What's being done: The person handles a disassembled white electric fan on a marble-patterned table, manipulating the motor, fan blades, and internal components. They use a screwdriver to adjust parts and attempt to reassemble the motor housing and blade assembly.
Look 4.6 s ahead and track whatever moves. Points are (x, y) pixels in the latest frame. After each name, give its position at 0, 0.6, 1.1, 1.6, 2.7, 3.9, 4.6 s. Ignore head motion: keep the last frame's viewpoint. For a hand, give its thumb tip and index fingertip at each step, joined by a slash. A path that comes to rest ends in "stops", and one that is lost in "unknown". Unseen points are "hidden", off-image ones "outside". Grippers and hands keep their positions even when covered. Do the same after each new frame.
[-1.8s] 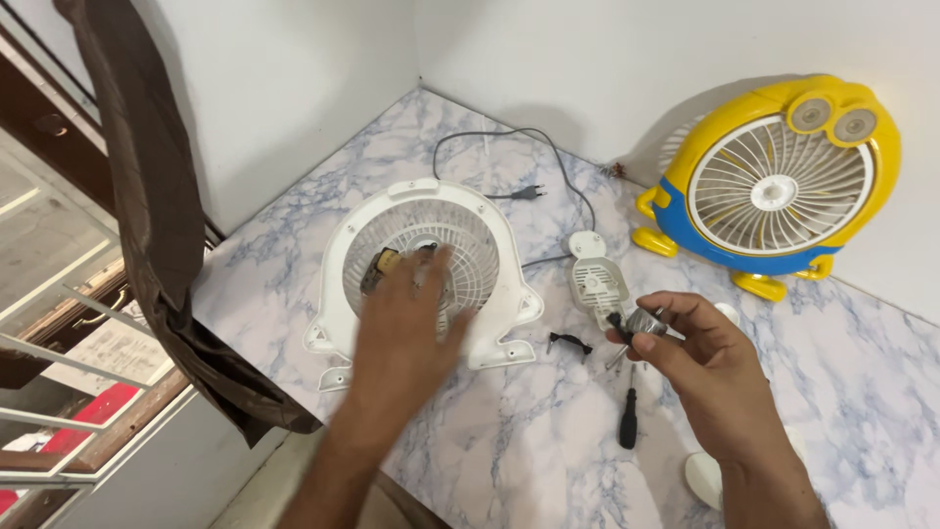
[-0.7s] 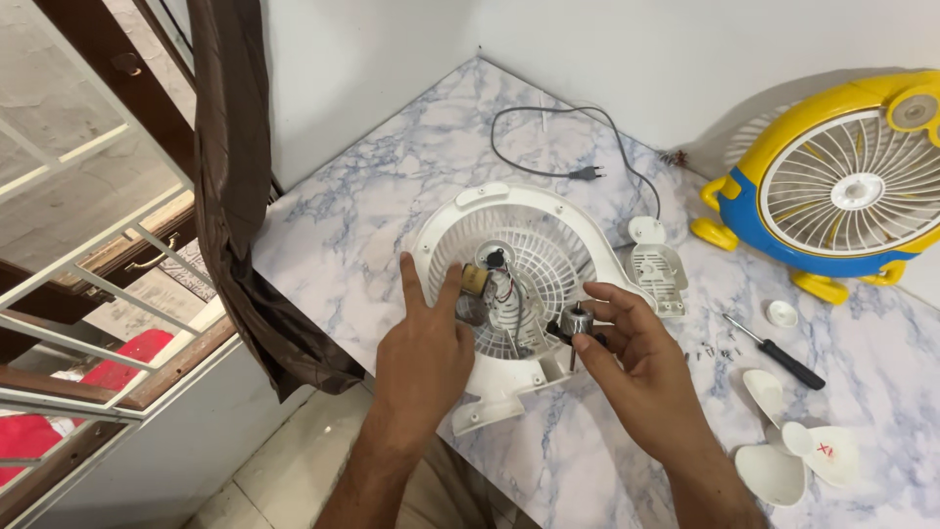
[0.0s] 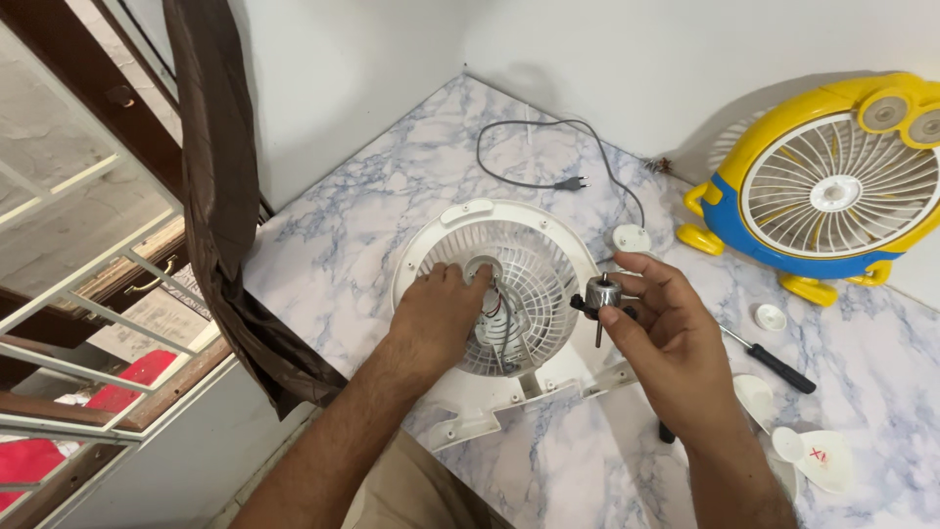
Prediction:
motor stator with yellow coil: (470, 285) (482, 298) (508, 282) (498, 272) (483, 257) (496, 270) (487, 265)
metal rotor with shaft: (602, 295) (605, 303) (616, 297) (586, 308) hidden (499, 289) (494, 326)
black bearing bracket: (590, 307) (592, 315) (611, 315) (592, 325) (509, 279) (506, 290) (474, 269)
left hand: (457, 334)/(481, 266) (465, 334)/(464, 269) (516, 305)/(491, 251) (504, 298)/(488, 239) (514, 306)/(481, 190) (526, 314)/(502, 210) (514, 282)/(500, 253)
right hand: (606, 316)/(616, 258) (607, 323)/(617, 264) (635, 307)/(618, 276) (611, 308)/(581, 288) (515, 298)/(501, 264) (528, 300)/(513, 275) (530, 303)/(527, 243)

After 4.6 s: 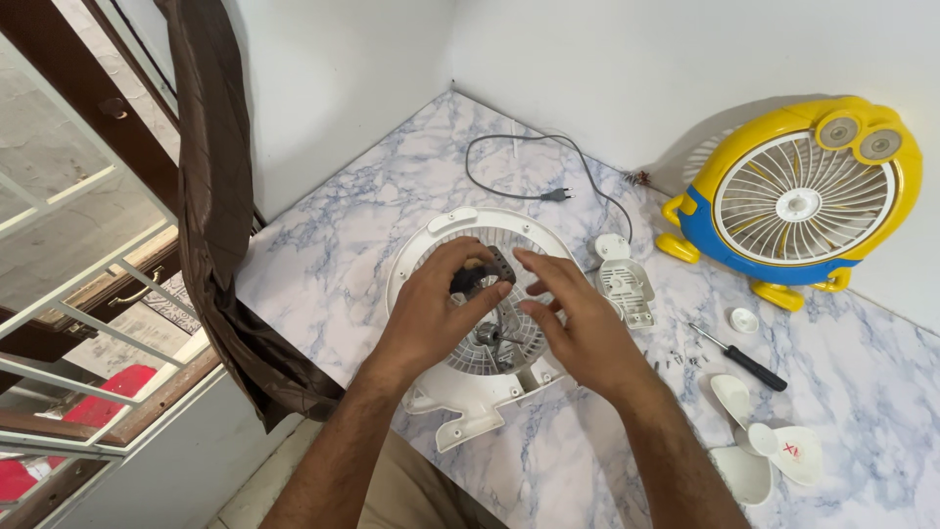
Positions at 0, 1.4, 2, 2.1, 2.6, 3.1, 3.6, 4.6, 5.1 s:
motor stator with yellow coil: (486, 273) (463, 269) (469, 264) (475, 263) (479, 263) (478, 278) (487, 283) (502, 288) (512, 285)
metal rotor with shaft: (488, 334) (495, 307) (534, 302) (527, 308) (521, 294) (514, 274) (503, 273) (510, 289) (517, 288)
black bearing bracket: (467, 278) (445, 286) (444, 276) (445, 276) (450, 277) (461, 285) (477, 307) (469, 293) (457, 280)
left hand: (507, 290)/(492, 262) (450, 252)/(465, 248) (492, 271)/(467, 238) (499, 278)/(466, 234) (507, 284)/(464, 224) (495, 271)/(484, 249) (477, 264)/(497, 255) (497, 277)/(503, 285) (465, 281)/(456, 234)
right hand: (522, 310)/(518, 253) (513, 313)/(509, 308) (545, 256)/(525, 285) (531, 267)/(512, 299) (510, 308)/(506, 276) (503, 297)/(512, 244) (497, 303)/(503, 244) (492, 325)/(508, 261) (500, 326)/(522, 259)

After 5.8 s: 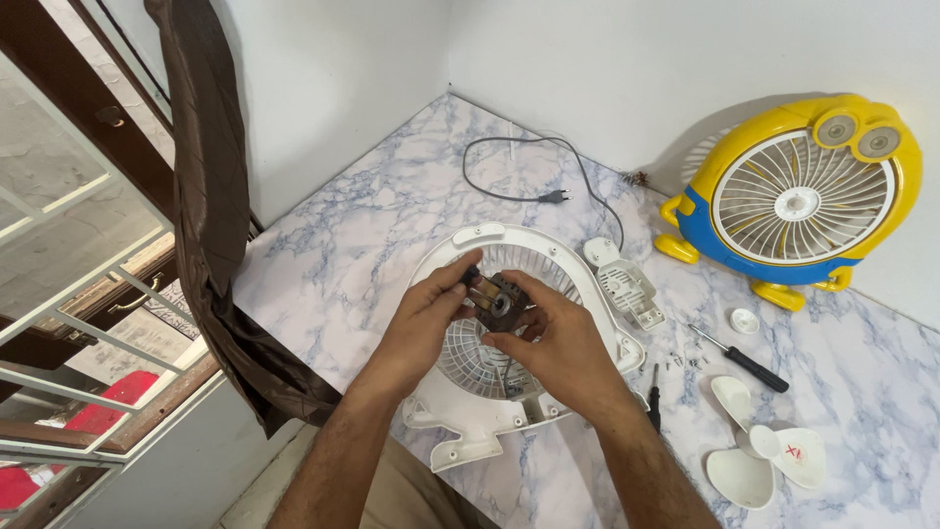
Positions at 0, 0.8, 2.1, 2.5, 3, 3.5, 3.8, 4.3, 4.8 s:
motor stator with yellow coil: (498, 300) (504, 300) (506, 306) (503, 305) (495, 314) (490, 319) (490, 317) (502, 312) (504, 317)
black bearing bracket: (472, 276) (479, 279) (495, 303) (490, 296) (486, 311) (483, 315) (486, 317) (502, 324) (504, 332)
left hand: (459, 288)/(480, 256) (485, 298)/(478, 273) (499, 330)/(497, 289) (498, 320)/(490, 278) (506, 327)/(485, 286) (487, 310)/(490, 288) (475, 311)/(486, 290) (488, 336)/(503, 305) (468, 345)/(489, 315)
right hand: (485, 347)/(501, 279) (487, 342)/(505, 277) (500, 337)/(507, 276) (494, 347)/(507, 267) (502, 352)/(496, 288) (499, 350)/(488, 279) (497, 348)/(492, 276) (517, 337)/(513, 300) (524, 346)/(518, 317)

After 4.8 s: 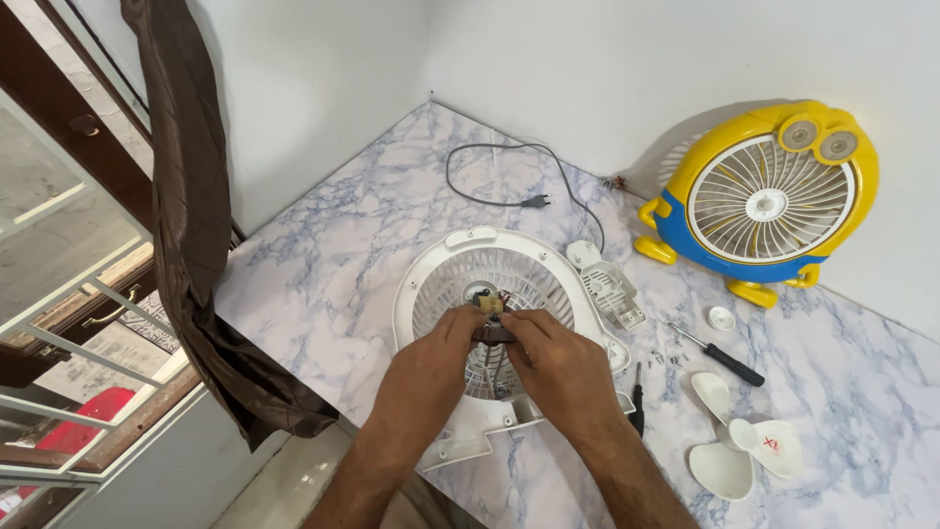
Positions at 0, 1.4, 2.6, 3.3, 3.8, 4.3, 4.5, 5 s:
motor stator with yellow coil: (492, 320) (486, 319) (465, 310) (469, 311) (470, 309) (474, 315) (479, 317) (473, 309)
metal rotor with shaft: hidden (490, 328) (467, 319) (482, 317) (481, 314) (485, 318) (490, 317) (483, 309)
black bearing bracket with screws: hidden hidden (626, 298) (529, 292) (522, 290) (510, 291) stops
left hand: (457, 349)/(477, 319) (504, 351)/(485, 286) (477, 341)/(459, 277) (490, 342)/(474, 284) (485, 340)/(475, 289) (491, 344)/(484, 296) (483, 350)/(485, 296) (461, 338)/(479, 290)
right hand: (512, 348)/(506, 320) (665, 330)/(655, 310) (639, 310)/(638, 293) (548, 313)/(542, 286) (538, 305)/(527, 282) stops

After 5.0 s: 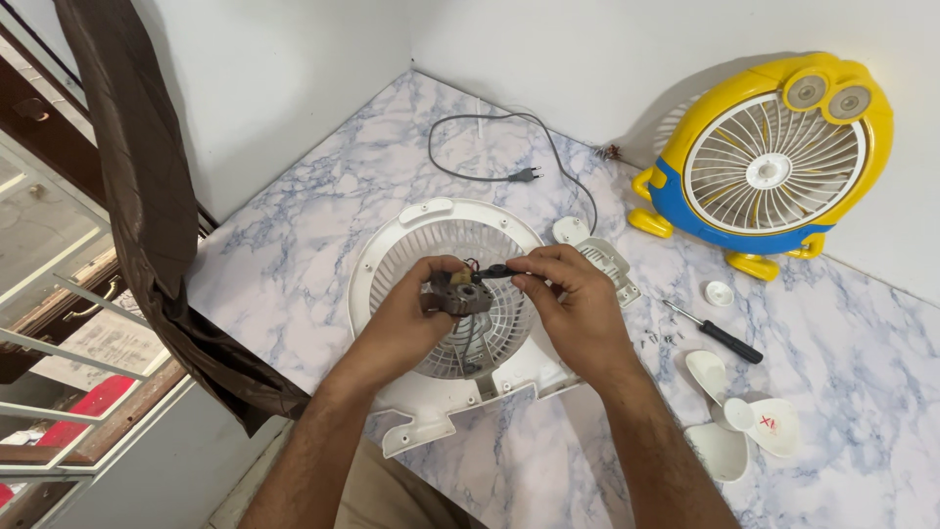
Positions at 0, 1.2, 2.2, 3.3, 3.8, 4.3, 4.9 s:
motor stator with yellow coil: (458, 292) (466, 308) (473, 317) stops
black bearing bracket: hidden (458, 309) (464, 322) (467, 325) (474, 316) stops
black bearing bracket with screws: (496, 272) (552, 275) (566, 271) (571, 273) (569, 275) stops
left hand: (446, 323)/(464, 272) (477, 339)/(477, 289) (476, 343)/(476, 298) (459, 352)/(470, 292) (457, 343)/(482, 278) (470, 341)/(474, 282) (482, 330)/(477, 294)
right hand: (517, 283)/(508, 264) (575, 294)/(565, 259) (582, 296)/(570, 262) (587, 296)/(570, 268) stops

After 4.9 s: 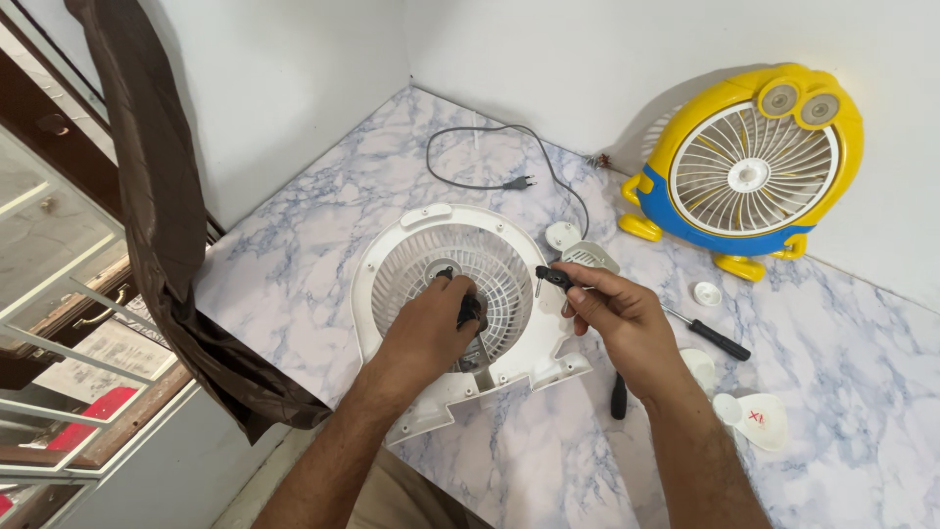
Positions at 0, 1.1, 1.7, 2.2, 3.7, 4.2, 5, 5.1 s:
black bearing bracket: (468, 309) (451, 323) (469, 300) (511, 286) (544, 305) stops
left hand: (474, 327)/(469, 293) (460, 342)/(462, 304) (463, 309)/(477, 278) (504, 304)/(507, 267) (529, 296)/(536, 267) (528, 297)/(535, 269) (542, 308)/(559, 280) (539, 309)/(556, 281)
right hand: (571, 296)/(557, 270) (567, 297)/(553, 272) (566, 303)/(550, 276) (577, 296)/(562, 273) (593, 280)/(569, 278) (594, 281)/(569, 280) (593, 292)/(576, 274) (591, 294)/(578, 274)

